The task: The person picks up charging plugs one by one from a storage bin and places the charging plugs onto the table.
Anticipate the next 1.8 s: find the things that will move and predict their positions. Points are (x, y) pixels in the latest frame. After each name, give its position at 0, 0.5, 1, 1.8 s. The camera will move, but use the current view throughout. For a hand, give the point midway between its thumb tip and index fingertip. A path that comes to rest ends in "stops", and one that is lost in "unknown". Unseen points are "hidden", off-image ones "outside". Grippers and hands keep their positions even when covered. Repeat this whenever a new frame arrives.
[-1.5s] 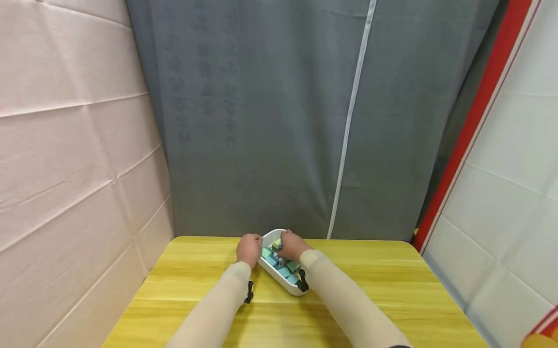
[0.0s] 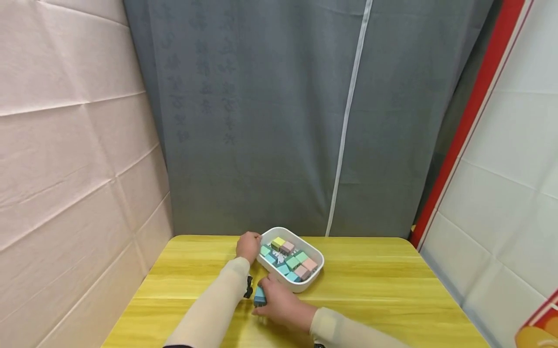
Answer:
blue charging plug: (260, 297) (253, 300) (248, 302) (249, 303)
right hand: (254, 303) (247, 308) stops

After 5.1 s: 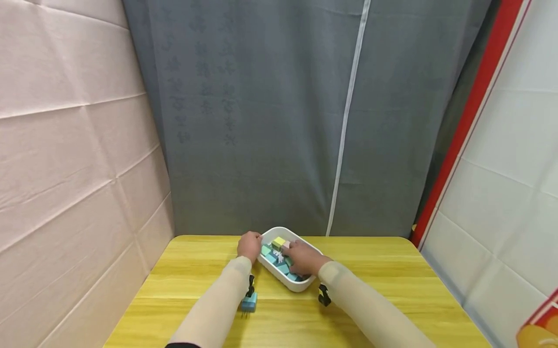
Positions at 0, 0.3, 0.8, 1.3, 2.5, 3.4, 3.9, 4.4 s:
mint green charging plug: (289, 261) (288, 257) (283, 265) (273, 284) (262, 302) stops
right hand: (283, 264) (283, 261) (276, 269) (266, 288) (255, 308) (256, 299) (277, 261) (277, 269)

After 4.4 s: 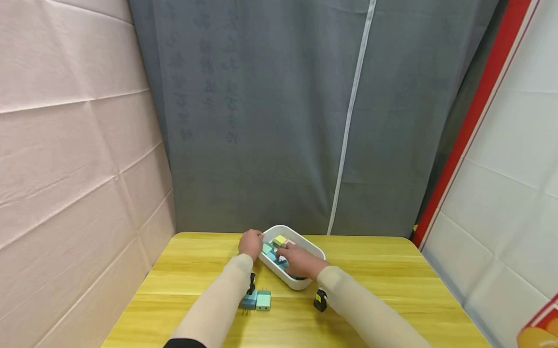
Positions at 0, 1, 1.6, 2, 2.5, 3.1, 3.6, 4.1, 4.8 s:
light blue charging plug: (283, 266) (283, 265) (283, 260) (286, 259) (284, 260) (279, 276) (277, 290) (276, 299) (276, 300)
right hand: (278, 267) (277, 265) (278, 262) (279, 262) (278, 263) (272, 280) (270, 294) (270, 303) (271, 305)

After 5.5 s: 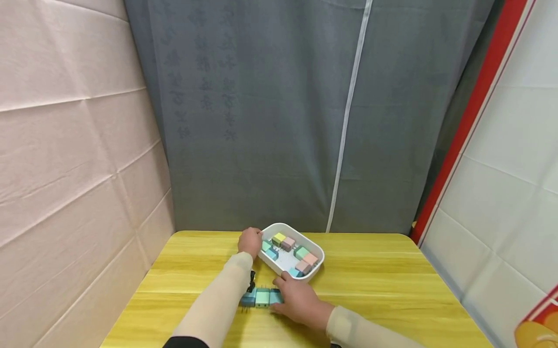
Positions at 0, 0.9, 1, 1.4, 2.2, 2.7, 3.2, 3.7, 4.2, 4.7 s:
blue charging plug: (294, 272) (294, 272) (294, 272) (291, 270) (287, 263) (290, 259) (290, 276) (288, 288) (287, 295) (287, 297)
right hand: (270, 299) (290, 270) (289, 272) (286, 275) (282, 269) (283, 265) (284, 284) (282, 297) (284, 302) (285, 305)

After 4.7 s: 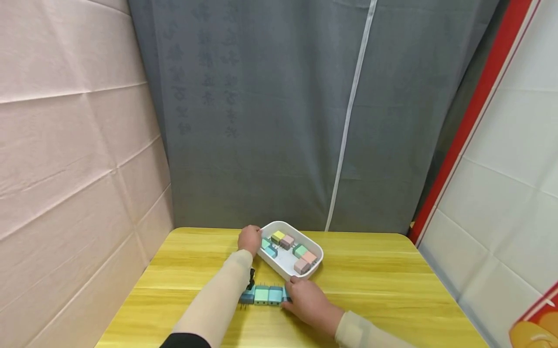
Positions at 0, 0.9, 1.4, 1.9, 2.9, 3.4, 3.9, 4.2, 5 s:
pink charging plug: (301, 266) (301, 266) (301, 266) (301, 266) (296, 265) (295, 264) (292, 261) (293, 258) (302, 269)
right hand: (284, 303) (283, 303) (289, 276) (297, 266) (294, 272) (294, 272) (290, 268) (291, 264) (298, 274)

